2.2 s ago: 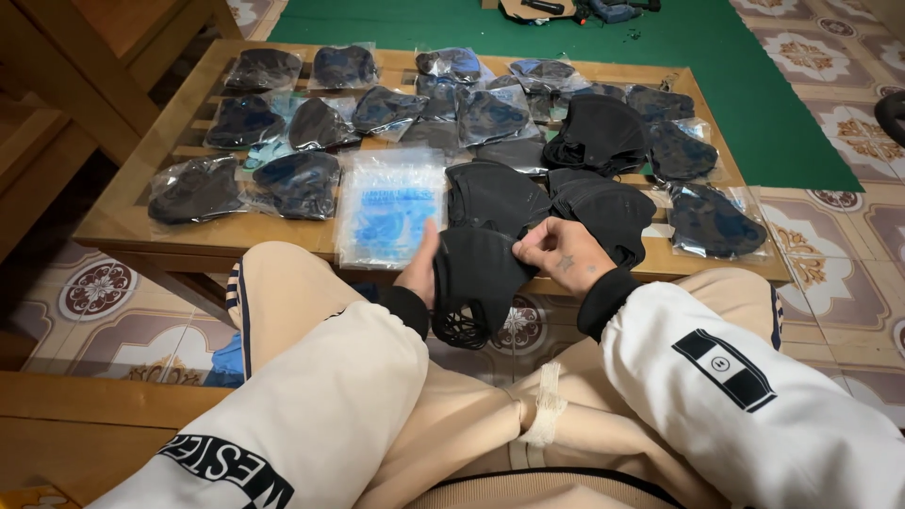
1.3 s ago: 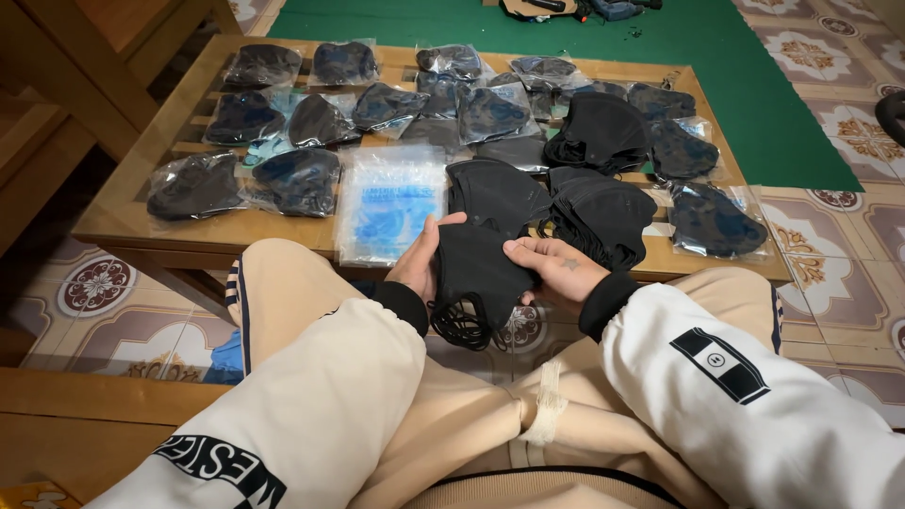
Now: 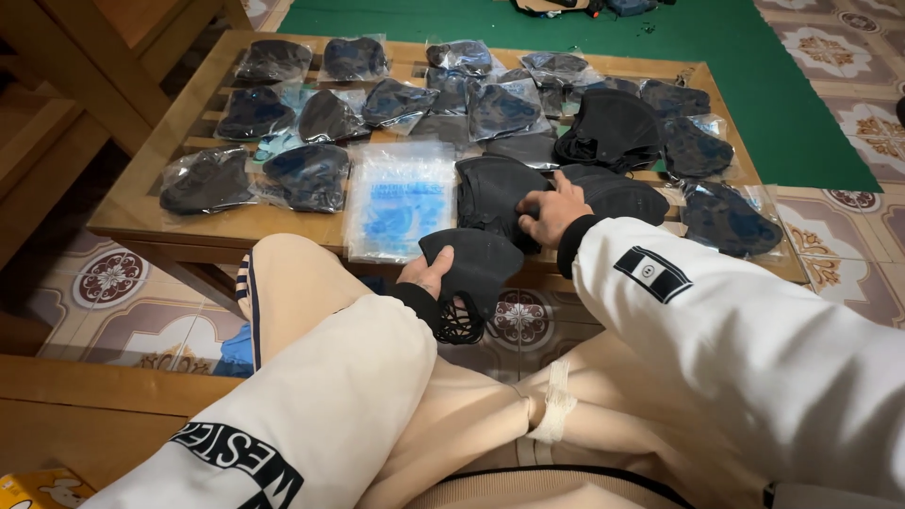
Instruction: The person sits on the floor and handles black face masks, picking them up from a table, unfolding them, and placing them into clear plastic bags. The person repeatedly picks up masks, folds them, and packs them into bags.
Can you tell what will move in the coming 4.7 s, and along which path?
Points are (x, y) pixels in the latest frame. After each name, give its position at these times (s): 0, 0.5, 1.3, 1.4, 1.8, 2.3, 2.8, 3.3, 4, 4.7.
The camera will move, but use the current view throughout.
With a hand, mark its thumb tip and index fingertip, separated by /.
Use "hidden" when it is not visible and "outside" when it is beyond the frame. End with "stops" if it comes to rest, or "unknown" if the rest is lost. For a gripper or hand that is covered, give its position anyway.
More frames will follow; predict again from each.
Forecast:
small bunch of black masks: (468, 279) (466, 274) (456, 267) (462, 288) (478, 296) (488, 283) (491, 282) (485, 281) (467, 271) (466, 272)
black face mask: hidden (612, 201) (510, 267) (487, 263) (493, 270) (494, 273) (494, 272) (488, 271) (470, 259) (469, 261)
left hand: (455, 243)/(432, 250) (451, 241)/(433, 248) (448, 237)/(428, 243) (456, 236)/(440, 240) (473, 242)/(463, 240) (473, 237)/(462, 245) (451, 215)/(477, 207) (494, 237)/(479, 243) (451, 235)/(429, 245) (451, 235)/(425, 247)
right hand: (522, 219)/(521, 206) (538, 197)/(540, 191) (551, 235)/(545, 224) (530, 246)/(526, 234) (528, 245)/(534, 242) (523, 246)/(531, 243) (521, 247)/(522, 271) (513, 237)/(514, 253) (523, 213)/(522, 197) (547, 189)/(549, 169)

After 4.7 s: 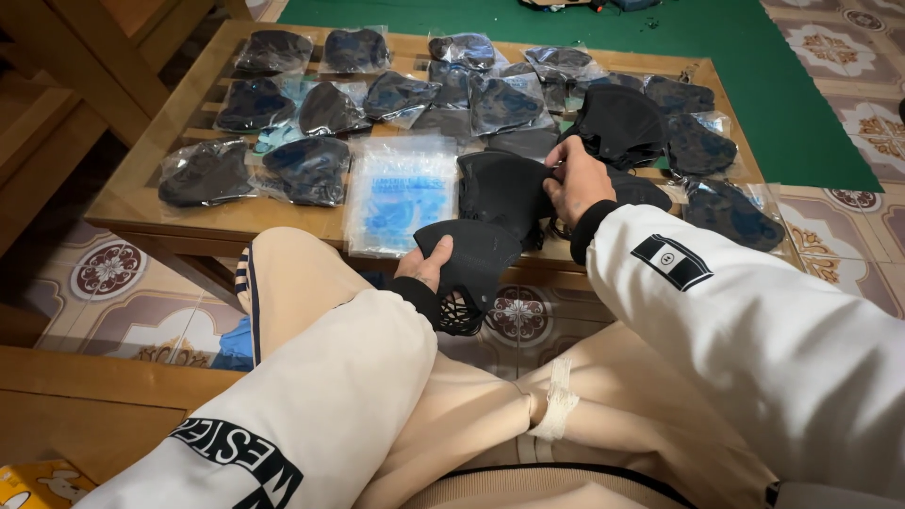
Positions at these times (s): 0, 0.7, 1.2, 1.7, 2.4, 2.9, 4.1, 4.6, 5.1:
small bunch of black masks: (467, 270) (456, 258) (469, 287) (485, 278) (496, 278) (489, 277) (468, 267) (465, 258) (476, 288)
black face mask: (619, 191) (563, 175) (483, 259) (491, 264) (500, 267) (494, 266) (471, 255) (466, 245) hidden
black face mask: hidden hidden hidden hidden hidden hidden (629, 197) (561, 216) (489, 258)
left hand: (452, 233)/(425, 245) (435, 228)/(417, 236) (462, 231)/(445, 230) (467, 209)/(465, 223) (452, 212)/(472, 201) (469, 216)/(481, 218) (453, 235)/(441, 238) (451, 229)/(434, 233) (480, 240)/(464, 232)
right hand: (549, 187)/(551, 167) (611, 165)/(610, 158) (539, 241)/(537, 237) (530, 241)/(538, 242) (526, 245)/(520, 265) (516, 238)/(517, 258) (559, 194)/(561, 181) (600, 199)/(592, 192) (522, 237)/(530, 233)

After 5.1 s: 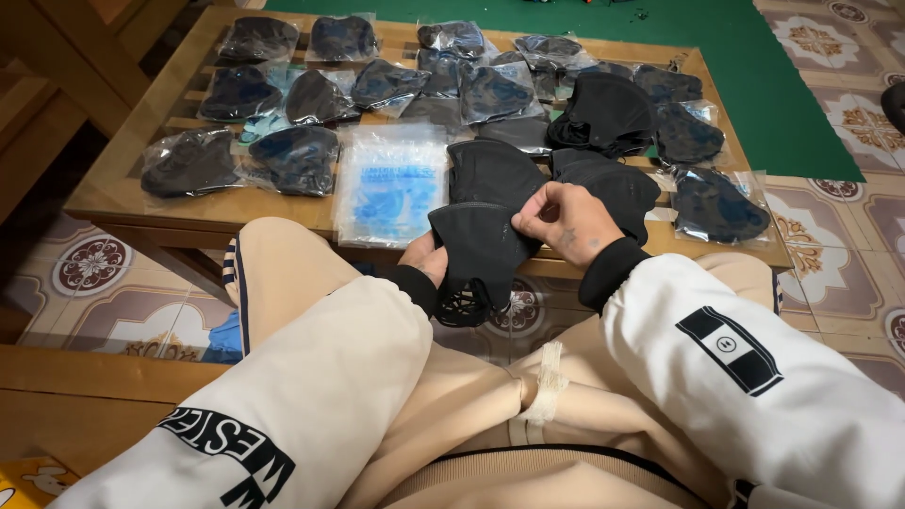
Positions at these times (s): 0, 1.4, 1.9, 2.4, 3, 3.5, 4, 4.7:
small bunch of black masks: (468, 277) (499, 268) (518, 252) (542, 254) (542, 256) (542, 257) (568, 198) (580, 201)
black face mask: (481, 247) (501, 258) (515, 241) (539, 242) (538, 245) (539, 244) hidden hidden
clear plastic bag: hidden hidden hidden (395, 187) (399, 186) (398, 185) (443, 204) (501, 255)
left hand: (472, 229)/(456, 222) (469, 222)/(469, 216) (472, 223)/(460, 222) (407, 214)/(377, 203) (384, 198)/(349, 190) (385, 168)/(360, 165) (448, 163)/(438, 165) (520, 231)/(507, 214)
right hand: (514, 226)/(521, 222) (517, 228)/(521, 240) (521, 235)/(522, 239) (540, 239)/(539, 243) (546, 240)/(545, 242) (544, 241)/(544, 245) (561, 190)/(566, 193) (568, 198)/(573, 196)

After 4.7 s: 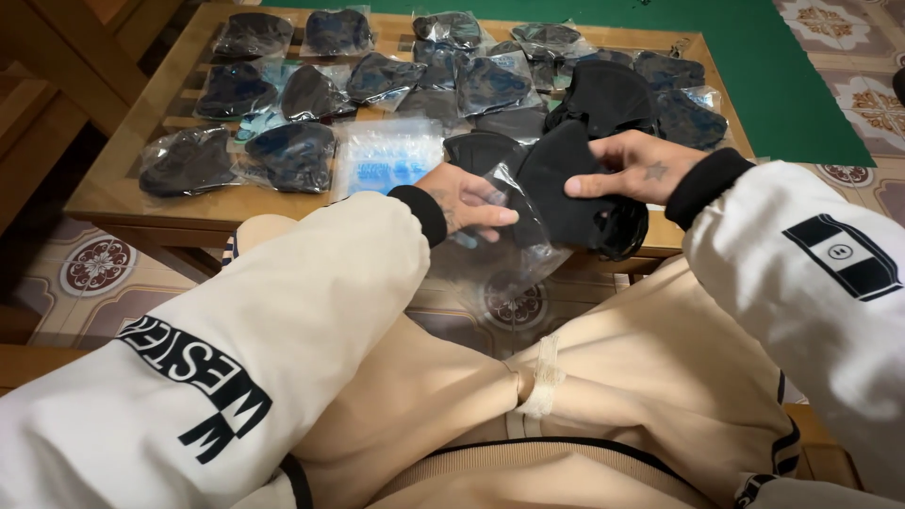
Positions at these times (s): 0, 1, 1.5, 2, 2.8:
small bunch of black masks: (577, 191) (535, 221) (527, 210) (502, 204) (506, 165)
clear plastic bag: (498, 247) (508, 219) (510, 204) (502, 202) (506, 158)
left hand: (516, 223)/(503, 206) (496, 162)/(463, 110) (493, 188)/(473, 180) (486, 188)/(472, 189) (474, 182)/(474, 181)
right hand: (564, 189)/(570, 186) (544, 228)/(555, 231) (537, 208)/(542, 215) (550, 209)/(551, 207) (545, 199)/(543, 210)

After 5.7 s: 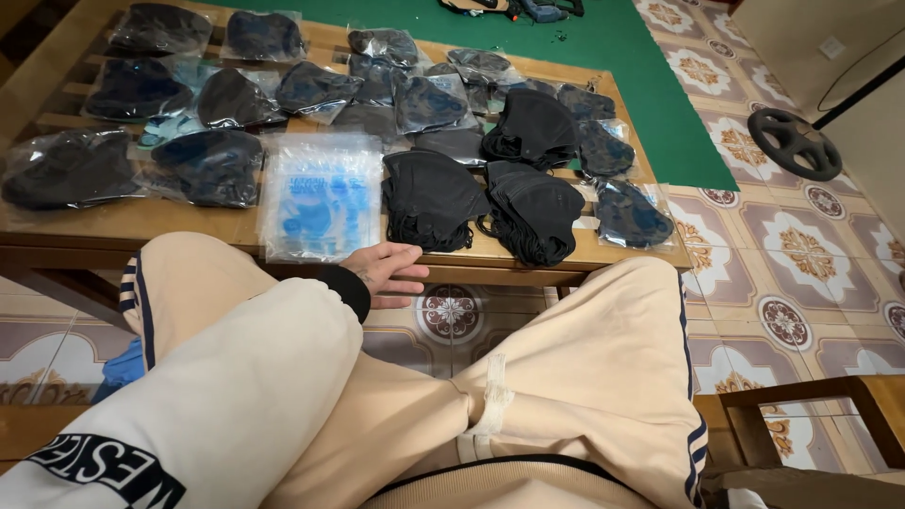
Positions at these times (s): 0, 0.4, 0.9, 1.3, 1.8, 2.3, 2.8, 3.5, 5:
pile of black masks: (534, 211) (534, 211) (534, 211) (534, 211) (534, 211) (534, 211) (530, 209) (545, 214) (435, 186)
left hand: (420, 249)/(413, 252) (421, 253)/(413, 254) (417, 255)/(412, 257) (409, 258)/(403, 260) (407, 264)/(402, 264) (403, 273)/(400, 275) (406, 282)/(402, 282) (409, 280)/(405, 284) (404, 272)/(403, 278)
right hand: (844, 262)/(842, 238) (815, 279)/(813, 254) (770, 295)/(770, 268) (765, 256)/(763, 229) (724, 208)/(724, 184) (548, 208)/(555, 162) (521, 216)/(546, 167) (544, 209)/(561, 189) (427, 171)/(438, 131)

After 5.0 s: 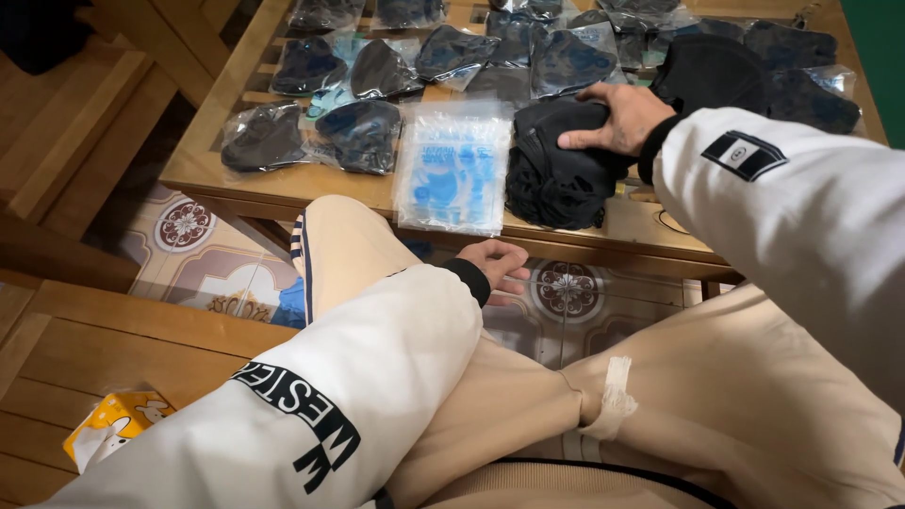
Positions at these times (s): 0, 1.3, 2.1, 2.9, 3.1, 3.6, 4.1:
black face mask: hidden (693, 185) (739, 165) (597, 156) stops
thick pile of black masks: (711, 76) (711, 76) (711, 76) (701, 94) (696, 93) (700, 117) (698, 154)
right hand: (560, 143)/(578, 96) (777, 61)/(813, 67) (789, 150)/(789, 146) (705, 63)/(766, 30) (700, 62)/(741, 36) (691, 101)/(721, 68) (693, 141)/(709, 96)

